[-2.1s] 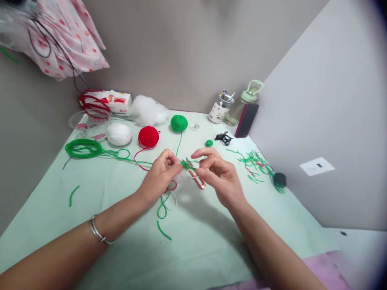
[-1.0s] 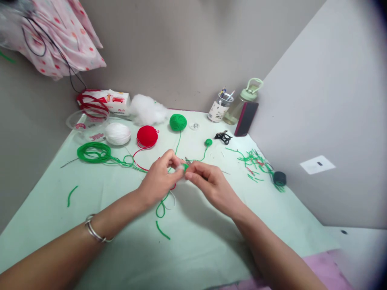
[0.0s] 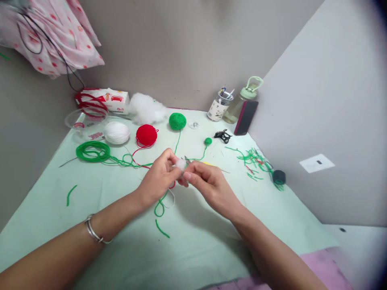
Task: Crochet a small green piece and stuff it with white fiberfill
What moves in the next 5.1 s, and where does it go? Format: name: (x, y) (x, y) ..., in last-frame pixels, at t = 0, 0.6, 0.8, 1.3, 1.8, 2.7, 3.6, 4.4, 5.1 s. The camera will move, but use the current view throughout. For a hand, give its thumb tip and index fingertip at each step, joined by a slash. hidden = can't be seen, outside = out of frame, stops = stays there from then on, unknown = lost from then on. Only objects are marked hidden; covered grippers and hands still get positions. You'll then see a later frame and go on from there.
left hand: (186, 169)/(175, 164) (191, 162)/(179, 166) (191, 162)/(178, 166) (186, 169)/(175, 167) (180, 166)/(172, 165) (185, 170)/(175, 166) (190, 164)/(178, 162) (190, 158)/(181, 165) (181, 164)/(172, 161)
right hand: (183, 170)/(186, 184) (187, 166)/(197, 176) (188, 166)/(195, 175) (189, 167)/(195, 176) (182, 173)/(189, 170) (185, 171)/(190, 183) (186, 166)/(195, 179) (189, 168)/(199, 180) (180, 171)/(183, 180)

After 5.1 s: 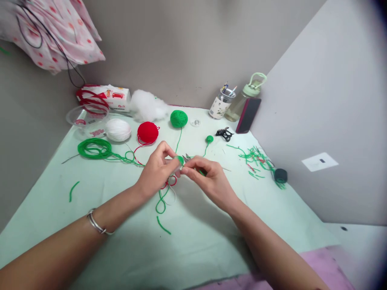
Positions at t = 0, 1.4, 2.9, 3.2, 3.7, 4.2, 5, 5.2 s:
small white fiberfill tuft: (180, 169) hidden (185, 170) (184, 169) (186, 165) (189, 161) (184, 164) hidden
left hand: (183, 162)/(173, 158) (185, 166)/(180, 162) (191, 163)/(180, 159) (188, 162)/(181, 158) (189, 162)/(179, 159) (192, 159)/(182, 163) (188, 165)/(183, 158) (188, 160)/(185, 157)
right hand: (182, 168)/(185, 177) (183, 172)/(192, 183) (188, 168)/(194, 181) (185, 167)/(191, 182) (187, 170)/(189, 180) (189, 161)/(200, 176) (183, 164)/(197, 179) (185, 162)/(196, 178)

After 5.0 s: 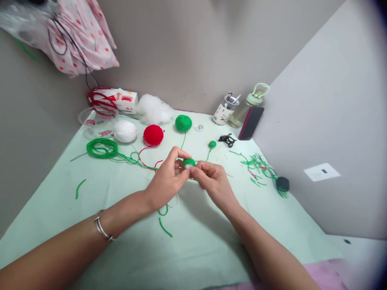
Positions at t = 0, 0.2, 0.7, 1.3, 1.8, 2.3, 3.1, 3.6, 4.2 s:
small green crochet piece: (189, 163) (190, 162) (183, 163) (178, 151) (179, 159) (179, 158) (183, 159) (182, 164) (177, 156)
yellow crochet hook: (215, 169) (215, 169) (215, 169) (212, 167) (207, 184) (205, 188) (204, 187) (199, 180) (199, 217)
left hand: (193, 169)/(188, 162) (193, 164)/(190, 161) (187, 163)/(180, 157) (181, 153)/(179, 145) (184, 162)/(180, 156) (184, 162)/(181, 156) (187, 162)/(188, 154) (186, 168)/(187, 165) (182, 160)/(182, 150)
right hand: (188, 167)/(200, 183) (191, 166)/(200, 182) (188, 172)/(188, 182) (211, 168)/(205, 168) (196, 171)/(191, 177) (191, 171)/(183, 180) (192, 170)/(184, 182) (190, 172)/(188, 186) (180, 197)/(179, 217)

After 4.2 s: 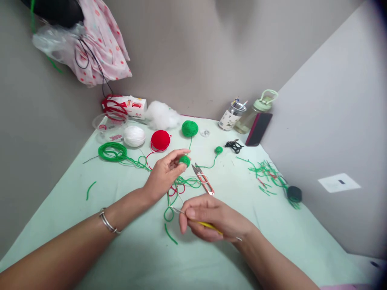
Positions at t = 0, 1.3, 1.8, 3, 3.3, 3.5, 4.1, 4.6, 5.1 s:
small green crochet piece: (184, 161) (188, 169) (189, 171) (190, 167) (194, 171) (196, 172) (188, 175) (179, 184) (175, 188)
yellow crochet hook: (207, 226) (207, 191) (206, 197) (229, 170) (237, 177) stops
left hand: (189, 166)/(189, 156) (193, 172)/(195, 167) (190, 175)/(195, 170) (194, 169)/(189, 164) (197, 173)/(193, 169) (200, 174)/(195, 170) (191, 178)/(187, 171) (172, 123)/(172, 120) (165, 110)/(163, 104)
right hand: (188, 204)/(187, 224) (197, 174)/(194, 187) (193, 183)/(193, 198) (214, 167)/(215, 179) (197, 174)/(199, 180) (196, 173)/(202, 185) (191, 183)/(196, 191) (187, 188)/(186, 193) (198, 157)/(193, 155)

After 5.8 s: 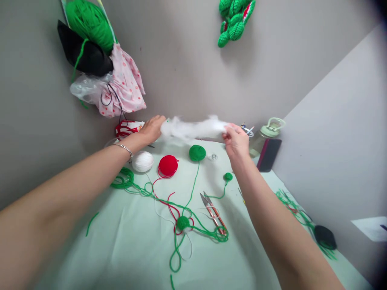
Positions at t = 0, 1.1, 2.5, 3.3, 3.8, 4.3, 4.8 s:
small green crochet piece: (183, 223) (183, 223) (194, 212) (197, 207) (191, 206) (187, 208) (192, 210)
large white fiberfill clump: (178, 130) (162, 144) stops
white fiberfill wad: (213, 127) (221, 183) (183, 229) (179, 231) (193, 241) (186, 240) (193, 252)
left hand: (164, 131)/(167, 127) (230, 156)/(230, 168) (204, 240)/(198, 215) (183, 229)/(183, 222) (204, 249)/(194, 216) (194, 236)/(193, 219) (198, 248)/(199, 222)
right hand: (223, 126)/(227, 127) (218, 184)/(212, 168) (230, 236)/(223, 239) (206, 237)/(210, 253) (199, 241)/(202, 255) (189, 249)/(194, 263) (197, 246)/(204, 260)

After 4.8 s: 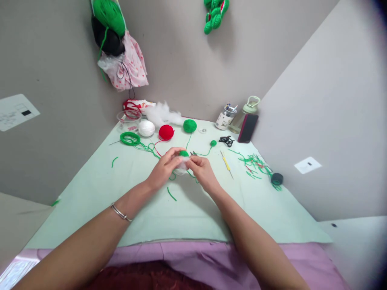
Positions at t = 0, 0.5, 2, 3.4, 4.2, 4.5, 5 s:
left hand: (184, 157)/(186, 151) (183, 158)/(181, 157) (186, 157)/(186, 154) (180, 159)/(180, 156) (183, 163)/(181, 157) (188, 158)/(184, 159) (180, 160)/(178, 155)
right hand: (184, 161)/(189, 170) (180, 167)/(185, 175) (186, 159)/(193, 169) (178, 167)/(183, 176) (184, 162)/(187, 170) (188, 161)/(194, 169) (180, 165)/(183, 173)

